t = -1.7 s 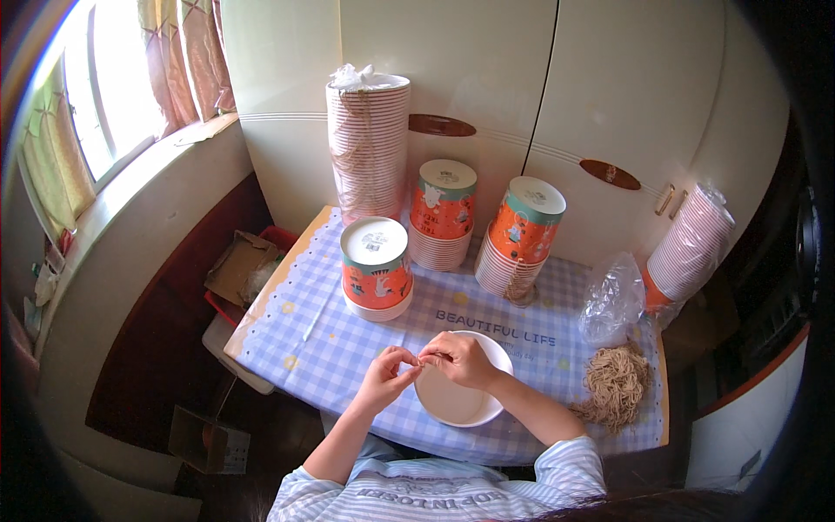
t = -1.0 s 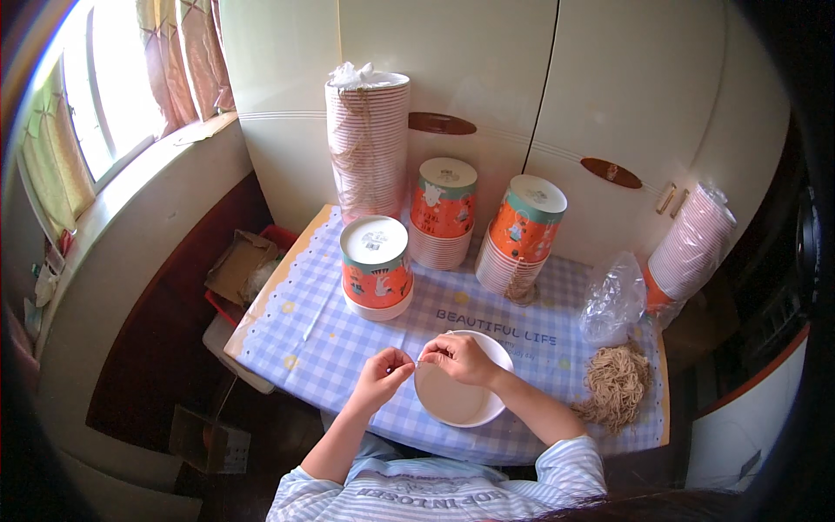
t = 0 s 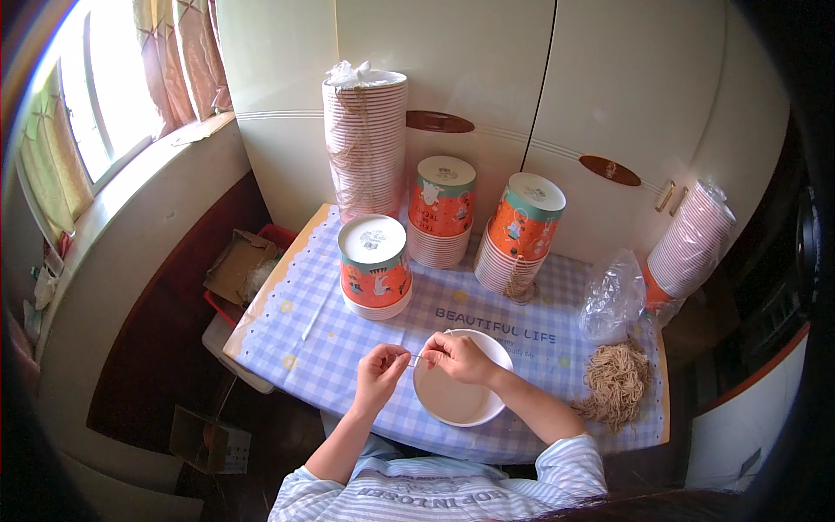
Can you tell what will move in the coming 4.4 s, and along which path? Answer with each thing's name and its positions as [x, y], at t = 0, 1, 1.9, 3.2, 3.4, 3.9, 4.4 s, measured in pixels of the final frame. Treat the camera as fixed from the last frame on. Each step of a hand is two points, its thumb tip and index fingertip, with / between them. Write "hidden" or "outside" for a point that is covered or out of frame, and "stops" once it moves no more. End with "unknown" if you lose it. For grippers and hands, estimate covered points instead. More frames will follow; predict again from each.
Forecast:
orange paper bucket with white interior: [463, 386] [464, 387] [466, 378] [469, 373] stops
piece of brown twine: [416, 358] [418, 360] [404, 399] [422, 439] [419, 436] [415, 438] [428, 429]
left hand: [407, 355]/[406, 353] [413, 355]/[412, 355] [404, 384]/[402, 382] [421, 434]/[426, 433] [420, 430]/[424, 429] [415, 418]/[421, 417] [423, 400]/[429, 399]
right hand: [426, 354]/[425, 354] [428, 363]/[428, 366] [409, 446]/[402, 441] [421, 464]/[416, 465] [427, 463]/[420, 464] [426, 473]/[423, 473] [441, 474]/[449, 473]

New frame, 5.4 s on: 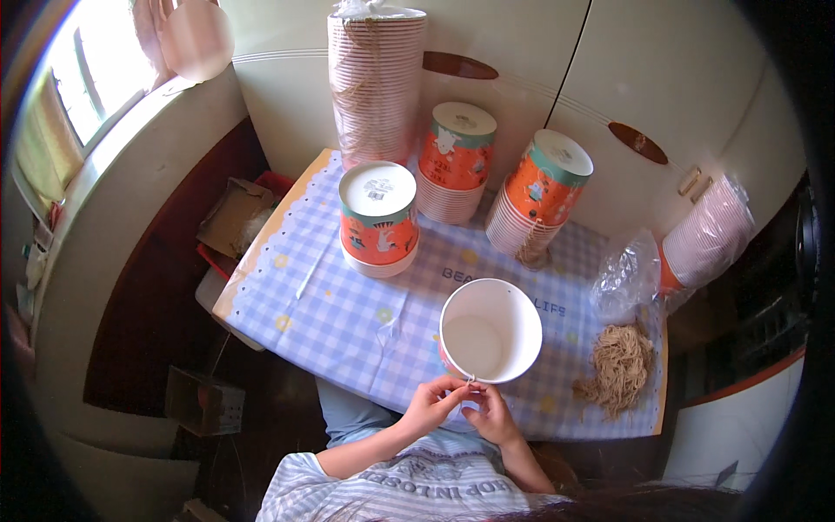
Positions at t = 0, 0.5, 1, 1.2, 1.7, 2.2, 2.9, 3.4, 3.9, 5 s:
orange paper bucket with white interior: [489, 331] [486, 335] [485, 331] [486, 330] [484, 327] [485, 326] [487, 321] [490, 326] [504, 339] [507, 346]
piece of brown twine: [471, 384] [462, 396] [465, 398] [466, 397] [461, 394] [459, 395] [429, 400] [405, 373] [458, 351] [487, 335]
left hand: [466, 389]/[471, 391] [456, 406]/[457, 409] [463, 415]/[461, 413] [464, 415]/[461, 415] [458, 419]/[459, 417] [458, 417]/[455, 419] [393, 401]/[393, 400] [317, 355]/[315, 352] [379, 306]/[381, 299] [471, 337]/[487, 317]
right hand: [461, 408]/[467, 385] [462, 393]/[458, 391] [469, 384]/[466, 385] [469, 383]/[467, 384] [468, 380]/[459, 376] [468, 376]/[465, 380] [485, 375]/[482, 376] [513, 378]/[514, 375] [550, 376]/[551, 372] [495, 307]/[491, 308]

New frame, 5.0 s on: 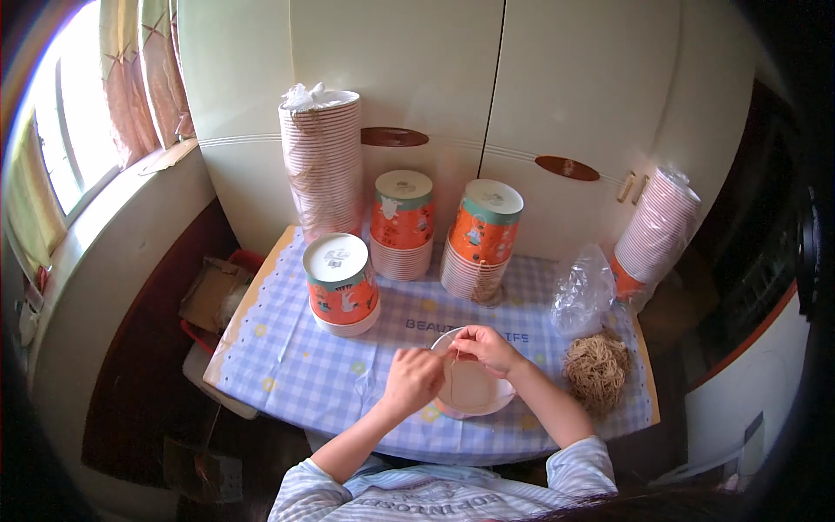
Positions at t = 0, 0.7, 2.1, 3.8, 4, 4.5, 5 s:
orange paper bucket with white interior: [472, 376] [464, 394] [464, 393] [461, 399] [462, 392] [460, 381] [461, 381]
piece of brown twine: [451, 369] [428, 376] [426, 374] [433, 389] [427, 386] [451, 377] [479, 378]
left hand: [438, 373]/[448, 353] [423, 392]/[412, 368] [416, 383]/[417, 370] [429, 397]/[427, 391] [425, 394]/[423, 392] [410, 388]/[409, 388] [413, 398]/[412, 390]
right hand: [454, 344]/[452, 345] [437, 375]/[436, 371] [432, 375]/[429, 372] [448, 391]/[440, 384] [442, 390]/[436, 385] [429, 415]/[430, 411] [417, 403]/[422, 393]

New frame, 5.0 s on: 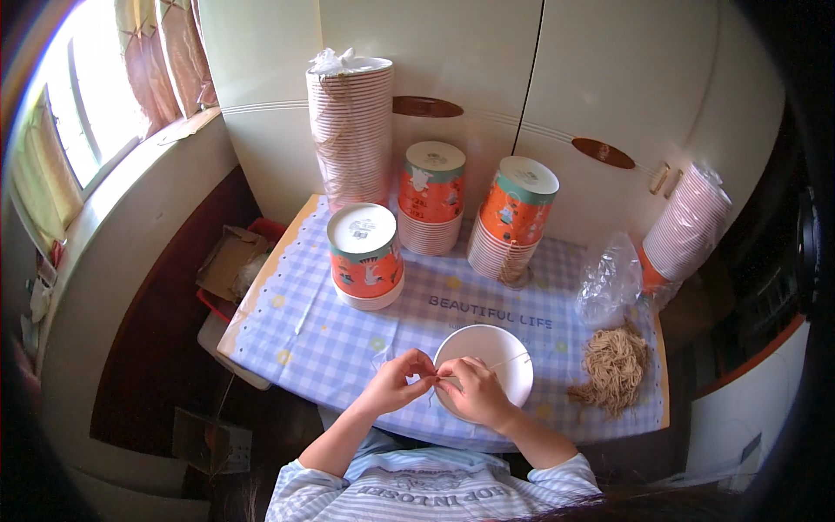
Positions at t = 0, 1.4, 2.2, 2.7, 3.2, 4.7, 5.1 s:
left hand: [433, 379]/[432, 370] [432, 387]/[434, 380] [433, 387]/[434, 386] [433, 387]/[437, 387] [435, 386]/[434, 387] [438, 384]/[435, 380] [437, 383]/[435, 380]
right hand: [437, 385]/[443, 375] [446, 384]/[455, 375] [446, 393]/[449, 385] [445, 394]/[447, 388] [451, 389]/[454, 384] stops

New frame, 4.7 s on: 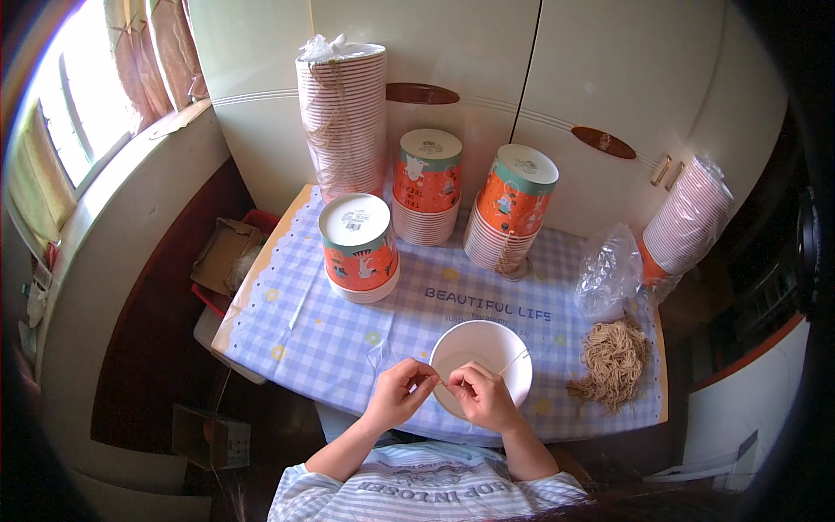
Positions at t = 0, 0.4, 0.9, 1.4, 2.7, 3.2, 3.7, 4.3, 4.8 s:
orange paper bucket with white interior: [481, 360] [482, 361] [482, 361] [481, 360] [465, 333] [466, 335] [465, 334] [462, 325] [462, 324]
piece of brown twine: [509, 364] [509, 365] [509, 364] [509, 365] [486, 351] [486, 353] [484, 352] [496, 332] [487, 342]
left hand: [435, 380]/[432, 377] [434, 380]/[431, 376] [433, 389]/[440, 375] [434, 391]/[437, 383] [429, 396]/[428, 392] [435, 398]/[439, 397] [427, 387]/[431, 390] [425, 363]/[427, 368] [431, 364]/[430, 365]
right hand: [452, 386]/[454, 383] [453, 389]/[454, 387] [450, 385]/[453, 382] [446, 388]/[451, 376] [450, 405]/[450, 400] [449, 408]/[450, 404] [448, 410]/[448, 408] [470, 392]/[474, 388] [435, 393]/[439, 392]

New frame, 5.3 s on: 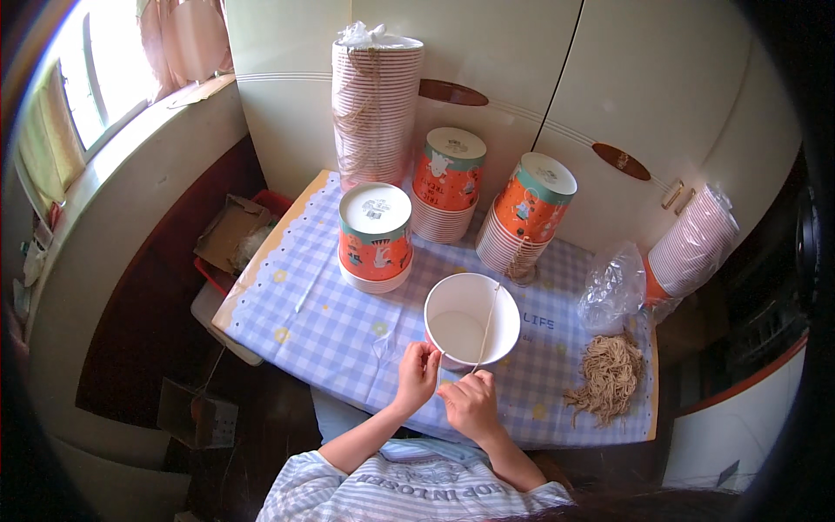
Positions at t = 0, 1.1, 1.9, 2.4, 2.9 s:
orange paper bucket with white interior: [471, 322] [471, 321] [460, 363] [500, 338] [567, 177]
piece of brown twine: [484, 342] [495, 339] [475, 346] [519, 321] hidden
left hand: [438, 352]/[435, 352] [438, 353]/[446, 344] [432, 323]/[432, 318] [463, 292]/[467, 281] [461, 321]/[460, 305]
right hand: [440, 392]/[444, 393] [454, 386]/[463, 391] [485, 406]/[503, 360] [527, 383]/[538, 360] [621, 186]/[620, 173]

